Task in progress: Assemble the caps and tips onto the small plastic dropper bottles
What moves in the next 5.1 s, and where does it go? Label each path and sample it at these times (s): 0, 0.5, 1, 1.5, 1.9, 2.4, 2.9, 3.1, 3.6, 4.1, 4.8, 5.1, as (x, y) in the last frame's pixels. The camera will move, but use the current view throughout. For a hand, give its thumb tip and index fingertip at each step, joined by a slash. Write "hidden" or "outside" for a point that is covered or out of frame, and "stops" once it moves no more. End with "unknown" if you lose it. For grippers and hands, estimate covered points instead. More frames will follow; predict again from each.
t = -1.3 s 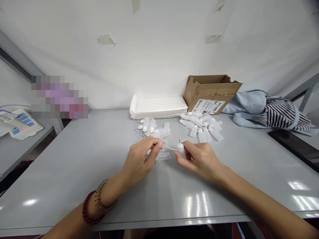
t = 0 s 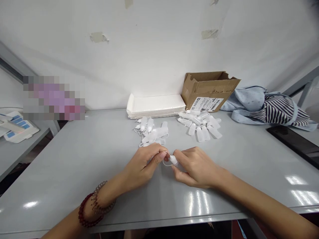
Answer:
small plastic dropper bottle with tethered cap: (175, 161) (175, 161) (175, 162) (175, 164) (174, 168) (175, 157) (176, 154) (176, 154) (176, 154) (176, 155) (177, 155) (175, 159)
left hand: (164, 152)/(169, 161) (165, 152)/(169, 164) (165, 154)/(168, 166) (165, 157)/(164, 167) (164, 161)/(164, 172) (163, 154)/(170, 151) (162, 154)/(171, 148) (163, 154)/(170, 147) (164, 156)/(172, 150) (164, 157)/(174, 151) (161, 151)/(168, 145) (167, 157)/(169, 159)
right hand: (173, 165)/(178, 167) (173, 166)/(177, 166) (174, 167)/(177, 167) (175, 168)/(181, 169) (175, 172)/(180, 171) (173, 162)/(179, 163) (173, 159)/(178, 161) (173, 159)/(179, 161) (173, 159)/(178, 161) (174, 160)/(179, 162) (174, 160)/(180, 163) (174, 165)/(178, 166)

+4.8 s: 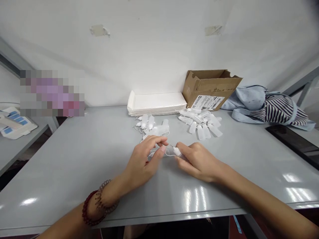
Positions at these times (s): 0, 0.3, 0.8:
small plastic dropper bottle with tethered cap: (178, 152) (177, 156) (150, 123)
left hand: (163, 148)/(169, 142) (168, 154)/(171, 156) (139, 122)/(141, 123)
right hand: (175, 157)/(181, 160) (175, 162)/(179, 163) (192, 126)/(194, 125)

